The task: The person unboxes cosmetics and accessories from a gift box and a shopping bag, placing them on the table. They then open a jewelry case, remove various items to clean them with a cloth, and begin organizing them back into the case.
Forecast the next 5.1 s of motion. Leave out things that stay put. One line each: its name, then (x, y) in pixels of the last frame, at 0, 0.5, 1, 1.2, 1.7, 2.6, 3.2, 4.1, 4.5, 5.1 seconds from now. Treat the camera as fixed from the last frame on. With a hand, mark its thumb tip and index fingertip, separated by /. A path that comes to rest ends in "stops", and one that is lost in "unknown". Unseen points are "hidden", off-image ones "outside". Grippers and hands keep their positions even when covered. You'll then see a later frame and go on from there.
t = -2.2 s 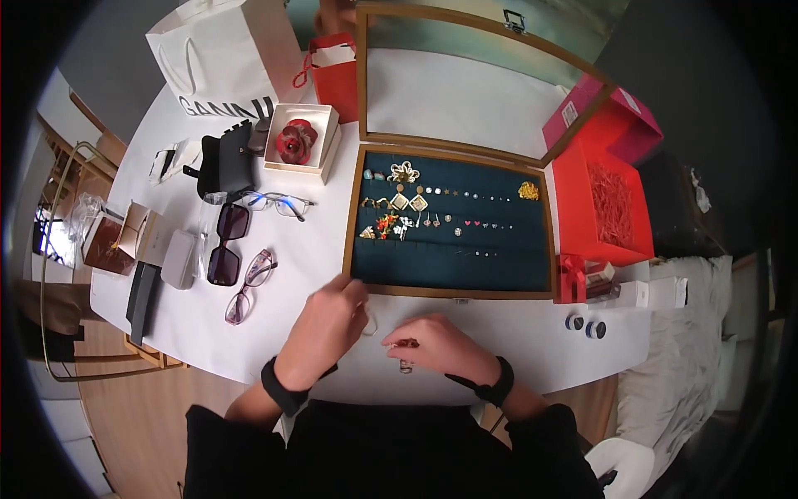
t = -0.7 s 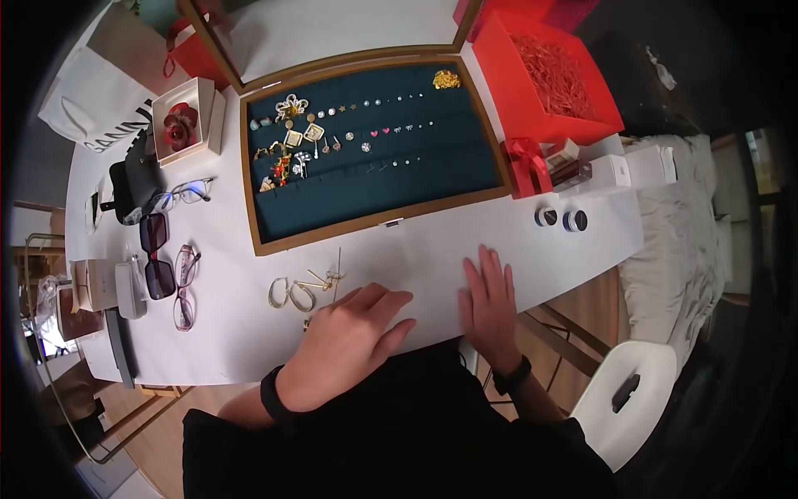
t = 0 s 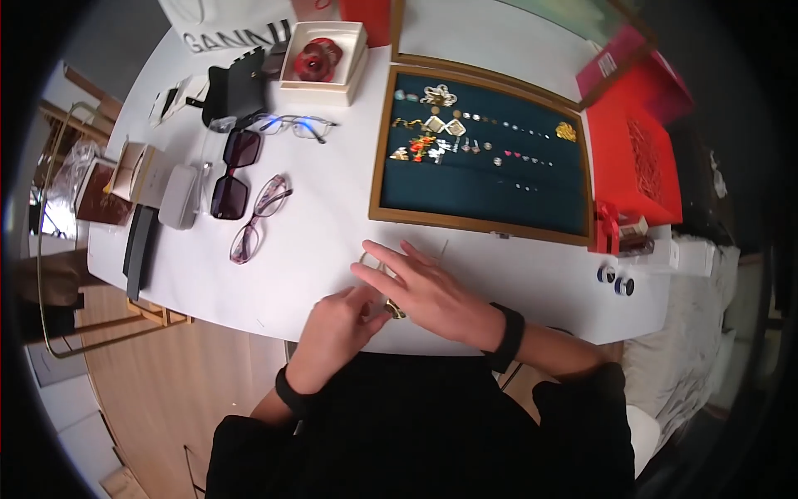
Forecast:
left hand: (384, 317)/(372, 303) (385, 306)/(368, 298) (466, 201)/(472, 183) (500, 187)/(501, 172) (498, 167)/(500, 168) (513, 162)/(517, 163) (452, 273)/(455, 268) (424, 233)/(421, 220) (425, 156)/(407, 146) (418, 138)/(419, 130)
right hand: (399, 294)/(364, 267) (476, 243)/(456, 216) (529, 200)/(526, 176) (525, 190)/(521, 175) (525, 175)/(519, 168) (532, 179)/(528, 173) (473, 278)/(466, 276) (539, 189)/(532, 179) (533, 178)/(529, 173) (469, 284)/(468, 280)

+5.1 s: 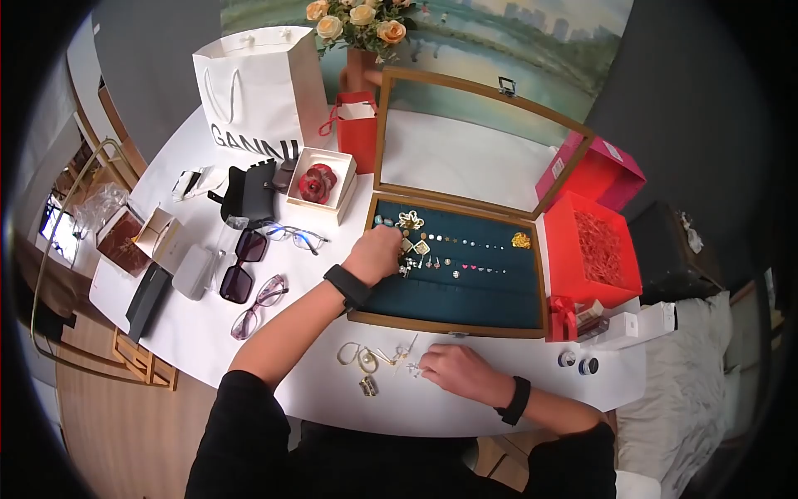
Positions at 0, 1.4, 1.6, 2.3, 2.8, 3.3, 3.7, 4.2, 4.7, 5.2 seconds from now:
pink heart stud earrings: (469, 266) (469, 266) (469, 266) (469, 266) (469, 266) (469, 266) (469, 266) (469, 266) (471, 256) (437, 363)
left hand: (390, 256)/(391, 249) (440, 261)/(423, 255) (433, 261)/(430, 262) (432, 251)/(428, 252) (438, 260)/(434, 260) (438, 242)/(438, 244) (399, 360)/(404, 358) (413, 349)/(417, 343) (465, 265)/(464, 263) (429, 358)/(434, 355)
right hand: (427, 372)/(427, 369) (467, 328)/(465, 316) (452, 275)/(450, 258) (452, 258)/(449, 254) (457, 272)/(454, 261) (463, 247)/(460, 240) (428, 370)/(423, 367) (471, 300)/(467, 293) (477, 263)/(474, 261) (451, 368)/(449, 365)

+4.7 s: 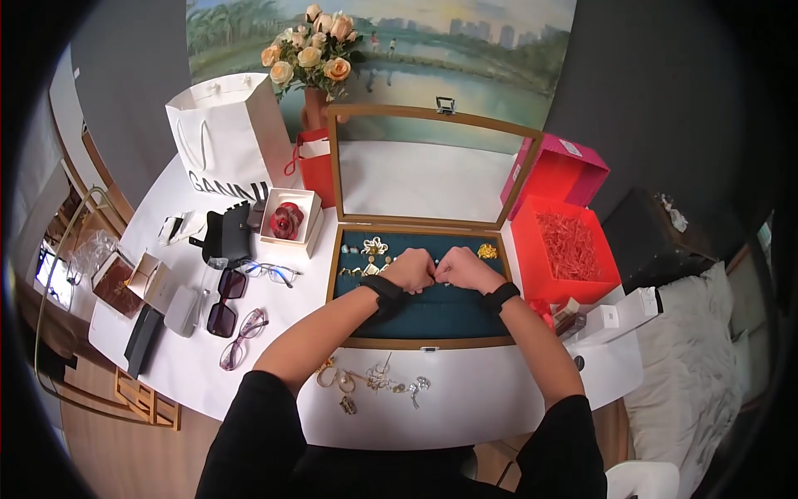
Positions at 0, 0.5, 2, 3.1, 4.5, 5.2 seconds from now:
pink heart stud earrings: (435, 273) (409, 377) hidden hidden hidden hidden
left hand: (430, 282)/(429, 280) (400, 374)/(405, 370) (402, 377)/(404, 373) (460, 271)/(460, 270) (355, 258)/(353, 256) (366, 251)/(363, 252)
right hand: (442, 279)/(439, 277) (422, 381)/(421, 379) (429, 370)/(429, 368) (472, 275)/(473, 276) (415, 332)/(416, 331) (374, 255)/(380, 252)

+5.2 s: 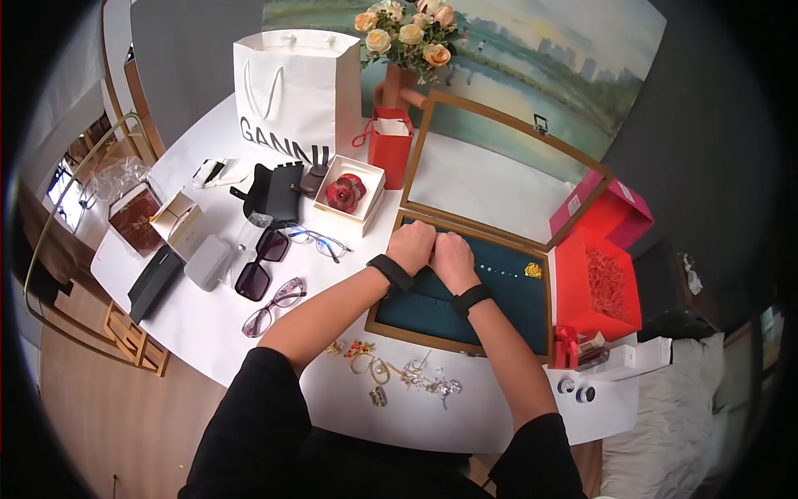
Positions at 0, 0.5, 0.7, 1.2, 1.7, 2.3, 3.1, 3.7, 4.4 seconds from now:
diamond-shaped gold drop earring: (421, 267) (417, 271) hidden hidden hidden (331, 362) stops
diamond-shaped gold drop earring: (444, 268) (445, 268) (447, 266) (439, 238) (357, 322) hidden hidden hidden hidden
left hand: (425, 244)/(421, 244) (411, 263)/(412, 257) (354, 332)/(361, 326) (350, 360)/(353, 354) (331, 337)/(334, 322) (319, 349)/(325, 346) (298, 365)/(303, 367) (301, 363)/(307, 365) (321, 339)/(325, 337)
right hand: (432, 249)/(437, 248) (442, 242)/(443, 243) (445, 243)/(445, 239) (444, 237)/(441, 236) (349, 322)/(345, 316) (409, 292)/(405, 278) (459, 253)/(452, 253) (459, 256)/(450, 253) (404, 350)/(397, 347)

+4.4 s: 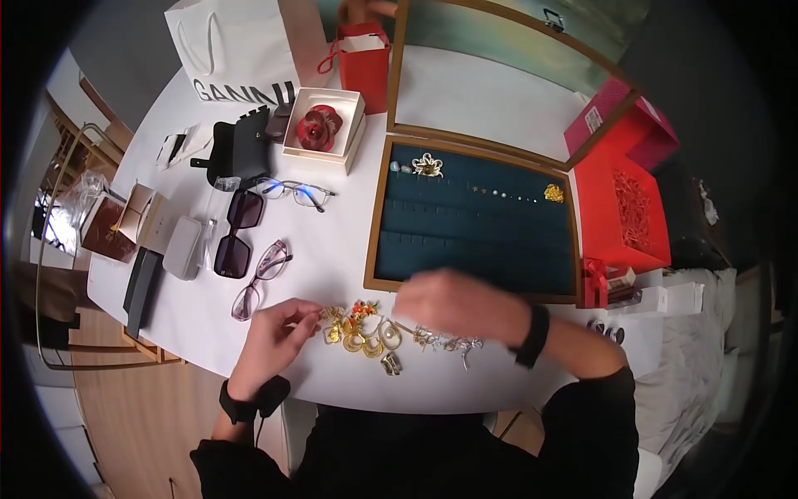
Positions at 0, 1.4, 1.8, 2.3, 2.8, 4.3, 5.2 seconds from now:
left hand: (312, 315)/(318, 310) (480, 187)/(479, 181) (486, 188)/(483, 182) (468, 205)/(467, 204) (393, 325)/(397, 318) (381, 343)/(393, 337) (393, 325)/(397, 318)
right hand: (412, 316)/(403, 312) (504, 189)/(496, 182) (504, 190)/(498, 183) (499, 188)/(490, 182) (447, 285)/(446, 282) (459, 177)/(474, 187) (434, 322)/(443, 314)

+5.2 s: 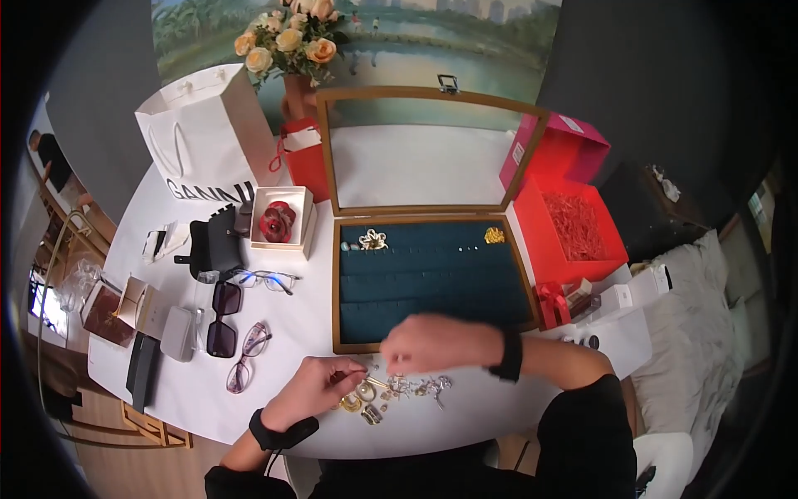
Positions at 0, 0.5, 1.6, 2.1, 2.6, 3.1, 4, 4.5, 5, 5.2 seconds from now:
left hand: (359, 377)/(362, 372) (354, 391)/(358, 382) (348, 389)/(354, 384) (350, 390)/(354, 388) (349, 387)/(351, 385) (352, 389)/(354, 385) (353, 389)/(357, 382) (357, 383)/(363, 376) (419, 290)/(422, 288) (459, 253)/(458, 244)
right hand: (391, 369)/(399, 362) (439, 234)/(449, 234) (433, 243)/(453, 242) (445, 241)/(453, 237) (434, 242)/(448, 242) (442, 238)/(451, 240) (451, 232)/(450, 232) (406, 377)/(396, 381) (480, 244)/(474, 233) (477, 246)/(470, 239)

